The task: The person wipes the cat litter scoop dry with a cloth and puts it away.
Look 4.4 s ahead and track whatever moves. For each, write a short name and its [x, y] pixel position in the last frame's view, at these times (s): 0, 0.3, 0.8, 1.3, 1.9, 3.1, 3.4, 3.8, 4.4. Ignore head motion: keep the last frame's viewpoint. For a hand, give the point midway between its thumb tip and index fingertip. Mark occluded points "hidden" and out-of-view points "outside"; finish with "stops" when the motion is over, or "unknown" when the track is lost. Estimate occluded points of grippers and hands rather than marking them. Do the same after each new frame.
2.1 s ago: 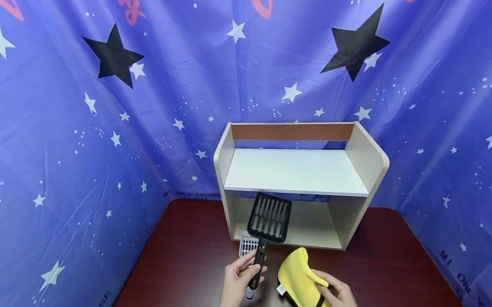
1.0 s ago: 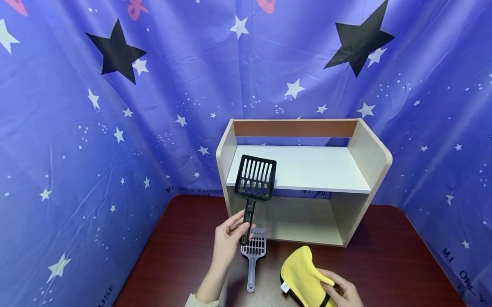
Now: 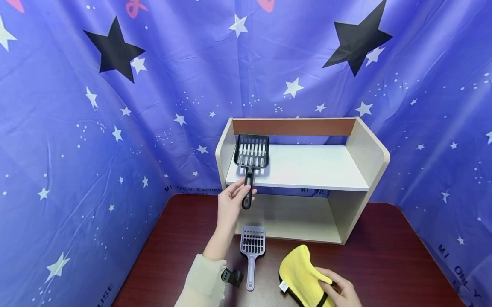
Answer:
left hand: [251, 182] [251, 179] [248, 173] [247, 173] [247, 182] [242, 198] [240, 207] [238, 225] [242, 252]

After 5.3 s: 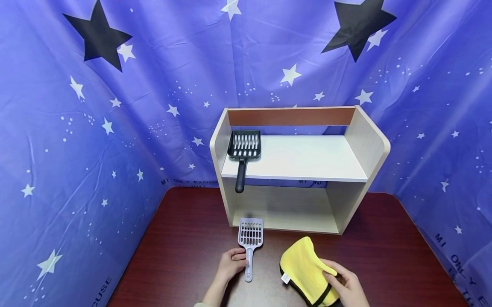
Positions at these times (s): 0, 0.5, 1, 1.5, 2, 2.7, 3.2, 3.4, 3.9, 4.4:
light purple litter scoop: [250, 240] [248, 241] [251, 241] [256, 242] [267, 242] [276, 255] [279, 254] stops
yellow cloth with black trim: [307, 271] [310, 270] [313, 272] [310, 273] [305, 277] [300, 264] [301, 262] [300, 261] stops
left hand: [249, 260] [249, 260] [245, 257] [245, 255] [251, 255] [262, 260] [267, 260] [271, 261] [271, 261] [266, 261]
right hand: [325, 269] [328, 265] [330, 268] [321, 272] [313, 273] [308, 249] [308, 246] [308, 247] [311, 244] [314, 243]

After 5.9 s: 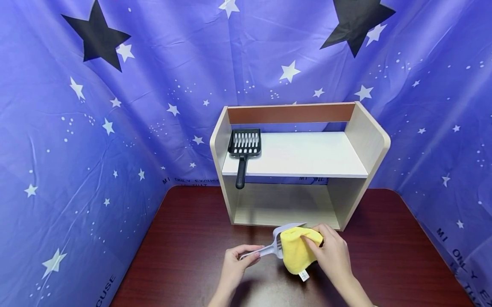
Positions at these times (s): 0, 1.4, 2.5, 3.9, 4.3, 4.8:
yellow cloth with black trim: [299, 249] [302, 254] [305, 252] [309, 250] [311, 249] [318, 241]
left hand: [263, 253] [271, 259] [266, 258] [261, 257] [256, 257] [249, 256]
right hand: [312, 238] [314, 240] [318, 240] [324, 241] [327, 240] [333, 237]

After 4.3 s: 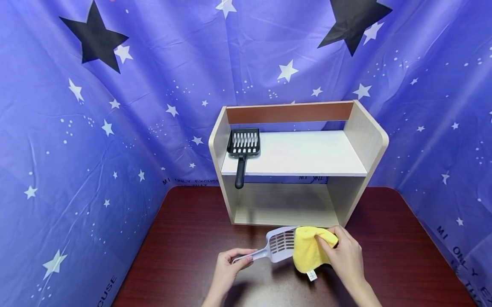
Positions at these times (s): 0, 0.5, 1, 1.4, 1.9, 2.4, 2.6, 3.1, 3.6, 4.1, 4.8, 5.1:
light purple litter scoop: [277, 246] [273, 248] [277, 254] [280, 256] [282, 258] [283, 259] [283, 259] [281, 260] [280, 258] [277, 254] [285, 258] [287, 259]
yellow cloth with black trim: [311, 248] [318, 240] [316, 237] [312, 235] [301, 236] [293, 237] [291, 240] [289, 243] [295, 243] [304, 246] [302, 240] [293, 239]
right hand: [327, 239] [333, 236] [331, 232] [324, 231] [314, 233] [304, 240] [301, 244] [301, 249] [307, 249] [313, 248] [313, 238] [305, 240]

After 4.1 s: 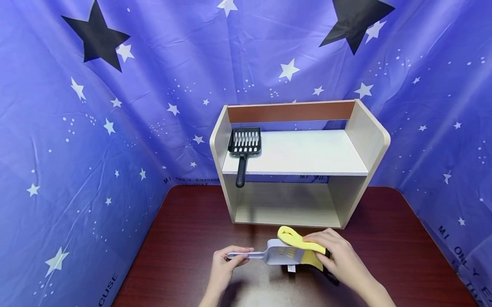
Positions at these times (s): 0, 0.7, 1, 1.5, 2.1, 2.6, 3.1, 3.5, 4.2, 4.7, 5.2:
light purple litter scoop: [278, 253] [286, 257] [287, 258] [284, 259] [281, 252] [277, 250] [281, 249] [285, 250] [289, 257] stops
yellow cloth with black trim: [304, 246] [302, 239] [293, 238] [288, 242] [298, 240] [306, 243] [311, 243] [304, 237] [297, 242] [299, 242] [302, 242]
left hand: [251, 255] [258, 256] [261, 256] [260, 255] [254, 252] [251, 251] [254, 250] [257, 250] stops
right hand: [313, 248] [314, 237] [305, 239] [303, 248] [310, 245] [317, 246] [319, 236] [313, 234] [307, 242] [309, 244] [311, 244]

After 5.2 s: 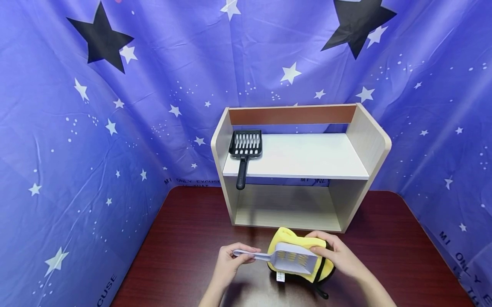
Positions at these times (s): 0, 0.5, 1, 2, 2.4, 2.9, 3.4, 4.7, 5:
light purple litter scoop: [286, 258] [280, 252] [276, 249] [285, 257] [287, 259] [287, 260] [285, 257] [276, 247] [275, 245]
yellow cloth with black trim: [302, 245] [310, 252] [313, 254] [300, 241] [297, 241] [297, 243] [299, 241] [314, 253] [314, 254]
left hand: [258, 255] [252, 251] [248, 250] [257, 255] [259, 256] [258, 256] [256, 254] [248, 248] [247, 246]
right hand: [312, 247] [317, 246] [320, 246] [308, 239] [305, 240] [305, 242] [308, 241] [321, 244] [323, 244]

